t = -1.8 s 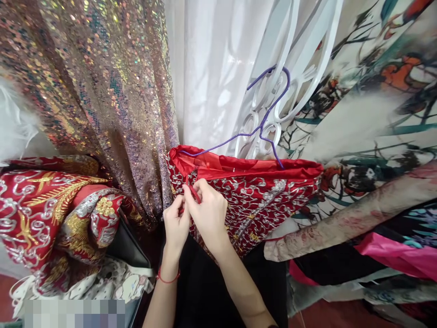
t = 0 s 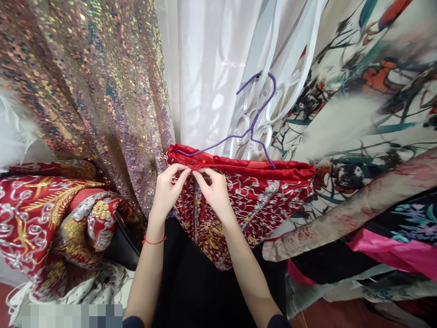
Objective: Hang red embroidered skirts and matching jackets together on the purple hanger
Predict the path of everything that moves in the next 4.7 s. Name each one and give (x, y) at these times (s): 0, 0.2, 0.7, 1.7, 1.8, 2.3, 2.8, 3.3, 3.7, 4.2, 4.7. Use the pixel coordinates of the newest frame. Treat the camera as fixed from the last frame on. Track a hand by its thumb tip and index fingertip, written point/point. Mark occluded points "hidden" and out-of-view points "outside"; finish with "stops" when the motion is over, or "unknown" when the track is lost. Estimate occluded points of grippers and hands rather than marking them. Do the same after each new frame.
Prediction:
red embroidered skirt: (236, 202) (239, 202) (244, 201) (230, 214) (229, 214) (229, 215) (228, 216) (227, 215) (229, 211) (227, 216) (226, 221)
left hand: (189, 171)/(189, 172) (188, 164)/(188, 166) (177, 174)/(183, 176) (196, 188)/(191, 181) (197, 188)/(191, 182) (187, 173)/(186, 175) (178, 166)/(176, 167) (175, 162)/(176, 167) (170, 160)/(173, 159) (189, 163)/(187, 166) (192, 162)/(194, 165)
right hand: (195, 172)/(191, 175) (204, 163)/(199, 168) (209, 167)/(205, 175) (188, 179)/(182, 177) (189, 178)/(182, 175) (194, 171)/(189, 169) (202, 170)/(198, 170) (207, 171)/(204, 170) (226, 165)/(223, 165) (220, 164)/(220, 165) (204, 171)/(212, 160)

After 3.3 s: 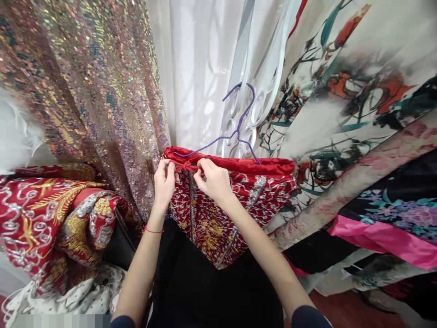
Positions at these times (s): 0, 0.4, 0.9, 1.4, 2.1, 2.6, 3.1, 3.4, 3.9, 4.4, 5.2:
red embroidered skirt: (220, 210) (222, 206) (219, 209) (218, 213) (231, 199) (232, 195) (226, 204) (226, 202) (226, 204) stops
left hand: (171, 163)/(172, 167) (166, 161)/(169, 161) (184, 163)/(182, 167) (186, 162)/(188, 165) (183, 165)/(183, 167) (182, 164)/(182, 167) (174, 160)/(173, 164) (170, 155)/(169, 162) (171, 152)/(168, 163) (174, 150)/(170, 146) (179, 148)/(176, 149)
right hand: (200, 170)/(197, 169) (218, 164)/(215, 165) (211, 163)/(212, 164) (198, 170)/(204, 160) (188, 176)/(191, 173) (190, 178)/(192, 181) (206, 170)/(210, 175) (211, 165)/(214, 170) (213, 167)/(215, 172) (219, 172)/(218, 168) (281, 162)/(276, 167)

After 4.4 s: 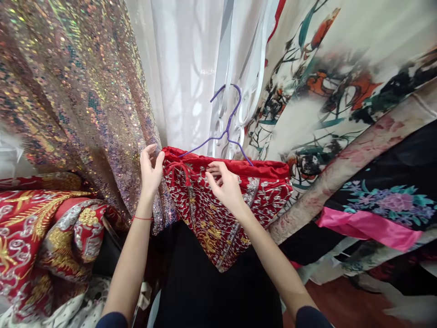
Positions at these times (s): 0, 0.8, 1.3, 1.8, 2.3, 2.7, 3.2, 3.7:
red embroidered skirt: (218, 210) (220, 207) (217, 219) (218, 221) (206, 257) stops
red and gold embroidered jacket: (49, 244) (49, 244) (49, 244) (49, 244) (7, 247) (2, 253) outside (169, 272)
left hand: (164, 153)/(160, 149) (169, 151)/(166, 152) (160, 157)/(159, 161) (165, 167)/(157, 158) (100, 246)/(20, 232) (42, 266)/(38, 238) outside (105, 232)/(80, 188)
right hand: (210, 173)/(209, 169) (270, 160)/(266, 164) (274, 162)/(267, 166) (264, 161)/(261, 158) (204, 175)/(197, 162) (107, 230)/(89, 218) (92, 228)/(71, 219) (166, 196)/(165, 170)

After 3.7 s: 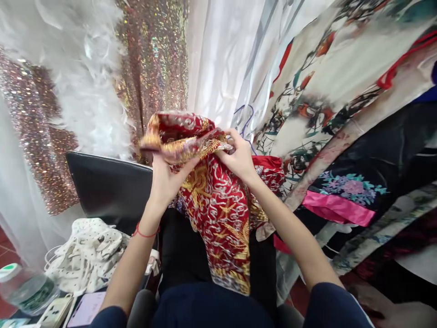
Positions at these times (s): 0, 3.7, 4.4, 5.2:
red embroidered skirt: (268, 178) (227, 195) (231, 190) (227, 193)
red and gold embroidered jacket: (208, 191) (173, 177) (188, 174) (191, 178)
left hand: (193, 153)/(178, 138) (188, 133)/(179, 134) (210, 141)/(213, 140) (226, 139)/(209, 135)
right hand: (213, 150)/(214, 138) (206, 144)/(204, 142) (235, 139)/(231, 142) (239, 149)/(237, 157)

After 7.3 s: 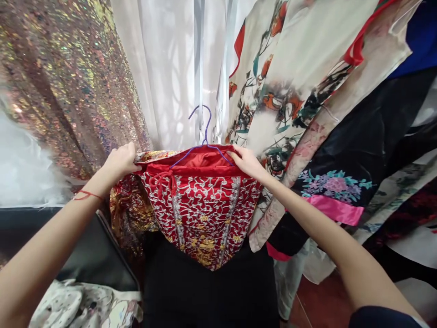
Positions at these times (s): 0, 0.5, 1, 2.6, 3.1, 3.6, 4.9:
red and gold embroidered jacket: (133, 205) (128, 217) (135, 207) (163, 188) (176, 194) (191, 195) (189, 205)
left hand: (142, 167)/(133, 152) (147, 165)/(126, 171) unknown
right hand: (229, 152)/(224, 155) (233, 150)/(234, 155) (235, 156)/(239, 163) (256, 194)/(255, 192) (234, 198)/(231, 193) (207, 201)/(203, 197) (233, 173)/(239, 160)

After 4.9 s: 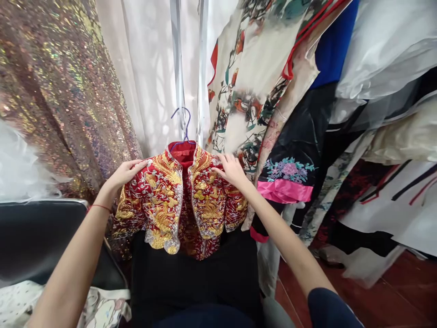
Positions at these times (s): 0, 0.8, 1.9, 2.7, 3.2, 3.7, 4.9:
red and gold embroidered jacket: (174, 196) (168, 198) (182, 200) (184, 192) stops
left hand: (149, 163)/(147, 169) (169, 177)/(158, 164) (180, 185)/(179, 185) (178, 231)/(180, 232) (190, 235)/(187, 233) unknown
right hand: (212, 166)/(218, 155) (204, 168)/(195, 159) (191, 172)/(186, 166) (200, 234)/(199, 234) (196, 236)/(194, 236) (195, 239)/(193, 239) (190, 246)/(193, 242)

